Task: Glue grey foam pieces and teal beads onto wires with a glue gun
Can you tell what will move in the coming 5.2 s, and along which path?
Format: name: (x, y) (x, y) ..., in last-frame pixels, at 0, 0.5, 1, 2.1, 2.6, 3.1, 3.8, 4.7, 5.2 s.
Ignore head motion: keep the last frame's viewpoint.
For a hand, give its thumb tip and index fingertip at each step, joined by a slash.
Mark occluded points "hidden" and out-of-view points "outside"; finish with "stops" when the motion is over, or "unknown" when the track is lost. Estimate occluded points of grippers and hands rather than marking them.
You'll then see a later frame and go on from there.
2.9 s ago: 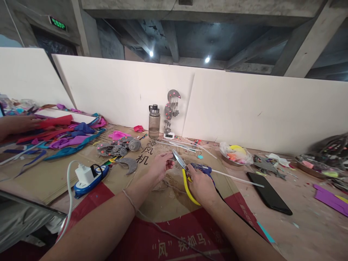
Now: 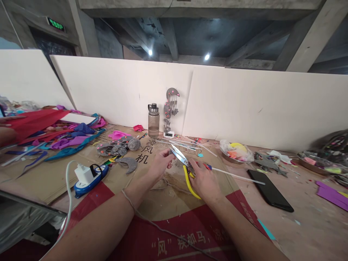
left hand: (177, 156)/(176, 157) (177, 155)/(175, 154) (177, 154)/(174, 157) (180, 155)/(177, 159) (180, 156)/(177, 160) (177, 153)/(172, 157) (173, 152)/(169, 155) stops

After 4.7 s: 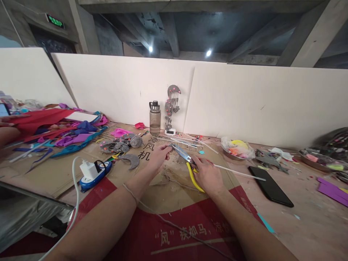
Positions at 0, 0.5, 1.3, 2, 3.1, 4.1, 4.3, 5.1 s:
small grey foam piece: (172, 146) (171, 146) (170, 146) (170, 147) (172, 147) (178, 149) stops
left hand: (174, 148)/(173, 150) (173, 147)/(171, 149) (171, 145)/(167, 149) (171, 146)/(167, 150) (173, 147)/(172, 148) (180, 150)/(179, 153) stops

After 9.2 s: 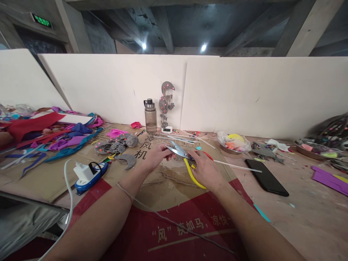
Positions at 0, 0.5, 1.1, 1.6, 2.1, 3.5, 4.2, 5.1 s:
scissors with yellow and red handles: (186, 157) (186, 158) (186, 158) (185, 157) (197, 149) (206, 147) (186, 156) (187, 155)
small grey foam piece: (173, 149) (173, 149) (173, 149) (173, 150) (181, 156) (179, 156) (174, 151) (173, 148)
left hand: (175, 151)/(176, 154) (175, 151)/(176, 155) (175, 151)/(174, 155) (174, 151)/(173, 154) (181, 158)/(178, 161) (180, 159)/(177, 161) (176, 149)/(176, 151) (177, 150)/(176, 152)
right hand: (190, 164)/(187, 154) (191, 164)/(187, 157) (191, 164)/(187, 156) (185, 163)/(185, 157) (187, 156)/(190, 149) (194, 154)/(196, 148) (183, 163)/(186, 155) (184, 161)/(185, 160)

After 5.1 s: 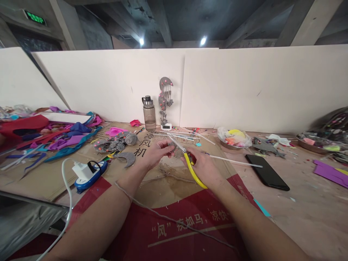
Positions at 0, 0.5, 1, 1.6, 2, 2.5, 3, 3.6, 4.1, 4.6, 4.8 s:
scissors with yellow and red handles: (186, 152) (185, 152) (186, 154) (185, 154) (186, 154) (185, 154) (189, 150) (191, 148) (201, 144) (200, 146) (196, 148)
small grey foam piece: (172, 145) (171, 145) (172, 147) (175, 148) (175, 148) (174, 148) (172, 144) (172, 142) (184, 154) (185, 154) (177, 145)
left hand: (176, 147)/(175, 149) (174, 145)/(173, 147) (176, 149)/(175, 153) (177, 153)/(175, 156) (177, 152)/(174, 156) (177, 153)/(174, 157) (174, 146)/(169, 151) (174, 144)/(170, 149) (183, 154)/(179, 162) (185, 156)/(183, 158) (179, 148)/(176, 151)
right hand: (184, 158)/(185, 156) (183, 160)/(186, 152) (182, 159)/(186, 153) (182, 160)/(186, 154) (182, 160)/(186, 152) (181, 161)/(185, 154) (184, 155)/(187, 157) (185, 154)/(187, 152) (189, 153)/(192, 144) (189, 151)/(192, 147) (188, 151)/(190, 147)

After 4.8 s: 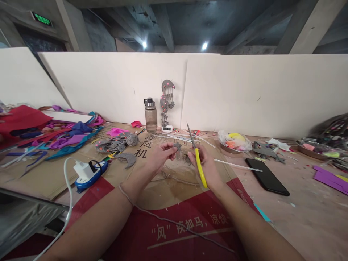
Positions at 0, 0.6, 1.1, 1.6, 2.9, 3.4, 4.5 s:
scissors with yellow and red handles: (196, 149) (189, 151) (190, 150) (190, 150) (201, 148) (189, 151) (185, 155)
small grey foam piece: (177, 146) (176, 146) (177, 145) (178, 145) (185, 152) (172, 138) (168, 136)
left hand: (179, 150)/(176, 152) (177, 146)/(173, 148) (176, 146)/(176, 148) (176, 147)/(177, 148) (187, 161)/(189, 148) (175, 147)/(176, 138) (170, 142)/(171, 133)
right hand: (188, 153)/(190, 149) (193, 158)/(191, 151) (193, 159)/(191, 150) (194, 158)/(191, 148) (189, 155)/(192, 147) (186, 156)/(187, 149) (190, 162)/(185, 155)

